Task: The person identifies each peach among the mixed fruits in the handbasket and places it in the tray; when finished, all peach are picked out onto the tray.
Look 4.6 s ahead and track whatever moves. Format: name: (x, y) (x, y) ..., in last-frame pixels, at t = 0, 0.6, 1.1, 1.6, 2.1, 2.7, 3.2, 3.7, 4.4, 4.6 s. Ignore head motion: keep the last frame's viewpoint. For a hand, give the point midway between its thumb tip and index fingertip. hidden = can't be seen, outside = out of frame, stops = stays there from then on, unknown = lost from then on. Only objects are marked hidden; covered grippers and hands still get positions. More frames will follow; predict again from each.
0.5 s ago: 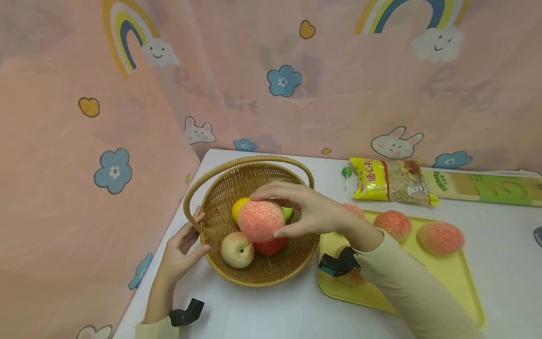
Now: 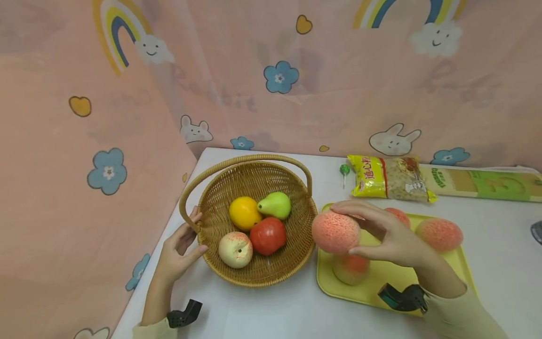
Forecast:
pink speckled peach: (335, 232) (396, 253) (402, 261) (404, 270) (402, 274) stops
right hand: (348, 230) (406, 252) (410, 260) (412, 266) (412, 263) (402, 251) (341, 231) (266, 213) (226, 228) (225, 232)

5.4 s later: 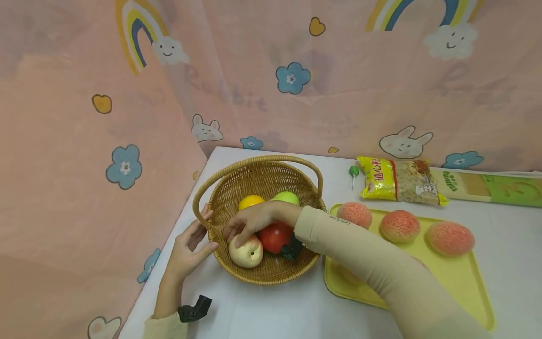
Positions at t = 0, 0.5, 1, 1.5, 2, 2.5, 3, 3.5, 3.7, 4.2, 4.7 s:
pink and cream peach: (246, 250) (249, 253) (251, 254) (243, 245) (247, 230) (267, 227) (308, 223) (382, 235) (417, 248) (475, 277) (466, 285)
right hand: (238, 241) (245, 248) (250, 252) (244, 243) (251, 229) (271, 226) (311, 222) (385, 232) (420, 244) (475, 270) (465, 279)

